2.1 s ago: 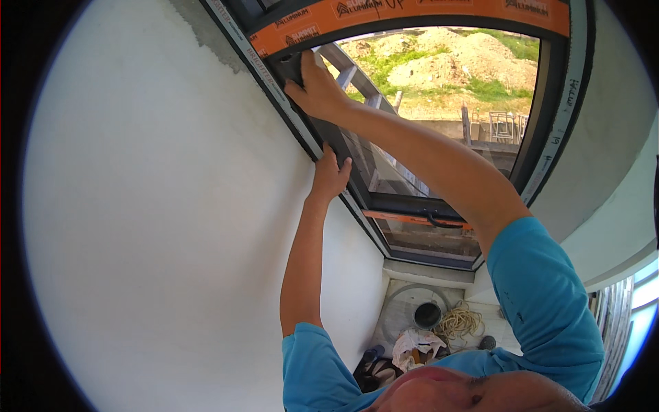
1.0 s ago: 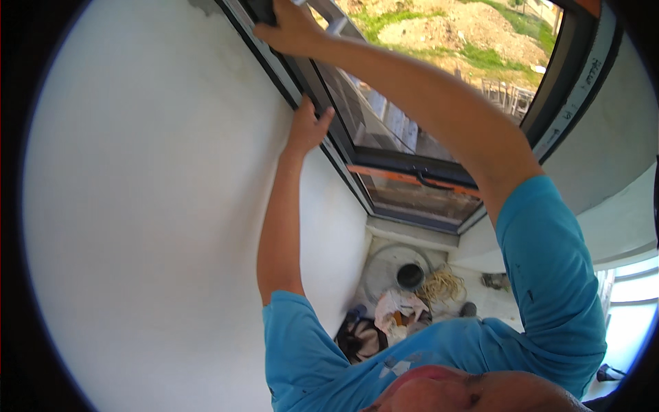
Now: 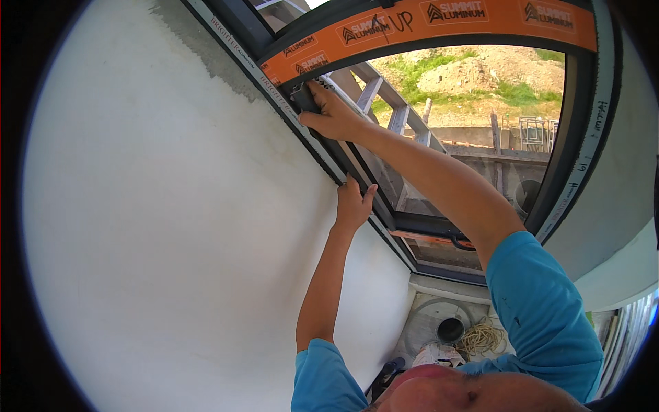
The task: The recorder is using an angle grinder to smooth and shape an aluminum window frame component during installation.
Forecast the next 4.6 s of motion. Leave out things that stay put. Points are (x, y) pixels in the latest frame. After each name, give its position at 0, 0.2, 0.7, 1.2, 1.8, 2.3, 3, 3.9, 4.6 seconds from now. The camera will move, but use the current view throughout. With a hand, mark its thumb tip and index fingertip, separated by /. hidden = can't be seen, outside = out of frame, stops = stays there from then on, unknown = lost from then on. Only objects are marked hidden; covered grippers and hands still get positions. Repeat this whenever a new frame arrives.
dark gray aluminum profile strip: (338, 154) (342, 154) (343, 153) (494, 363) hidden hidden hidden hidden hidden
left hand: (376, 186)/(360, 171) (377, 185)/(357, 173) (374, 186)/(357, 169) (468, 367)/(461, 357) unknown
right hand: (301, 117)/(295, 84) (303, 116)/(293, 98) (302, 113)/(302, 88) (530, 357)/(544, 339) unknown

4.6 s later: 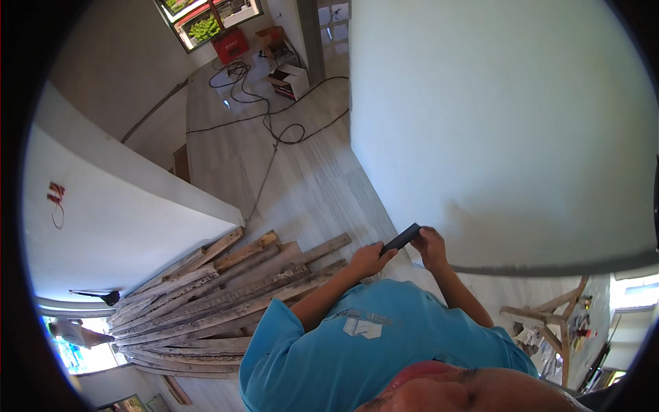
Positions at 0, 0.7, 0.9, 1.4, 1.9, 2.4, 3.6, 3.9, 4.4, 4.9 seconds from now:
dark gray aluminum profile strip: (389, 247) (272, 91) (234, 83) (207, 47) (179, 50) (177, 38) (199, 28) (204, 13) (196, 9) (199, 6)
yellow and black angle grinder: hidden hidden (225, 33) (225, 33) (225, 33) (225, 33) (220, 29) (223, 14) (221, 4) (222, 3)
left hand: (394, 251)/(379, 254) (276, 93)/(268, 101) (236, 82)/(236, 92) (209, 45)/(206, 53) (178, 46)/(182, 51) (177, 35)/(179, 38) (211, 25)/(213, 25) (208, 10)/(213, 10) (202, 3)/(208, 3) (201, 3)/(207, 2)
right hand: (421, 230)/(419, 227) (286, 71)/(284, 73) (238, 68)/(238, 69) (212, 43)/(212, 44) (183, 43)/(184, 46) (210, 36)/(211, 37) (213, 24)/(219, 23) (217, 5)/(219, 7) outside outside

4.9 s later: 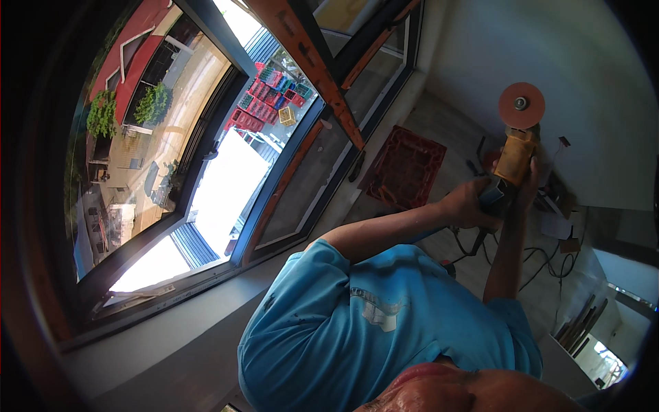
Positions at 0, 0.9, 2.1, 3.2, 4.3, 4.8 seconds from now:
dark gray aluminum profile strip: (480, 239) (279, 197) (270, 201) (276, 201) stops
yellow and black angle grinder: (513, 163) (506, 183) (414, 178) (417, 167) stops
left hand: (496, 226)/(496, 193) (349, 154)/(330, 147) (320, 167)/(309, 162) (321, 174)/(315, 164) stops
right hand: (536, 159)/(509, 149) (497, 175)/(486, 159) (388, 183)/(386, 142) (387, 175)/(382, 135) (380, 174)/(380, 146) (382, 173)/(382, 144)

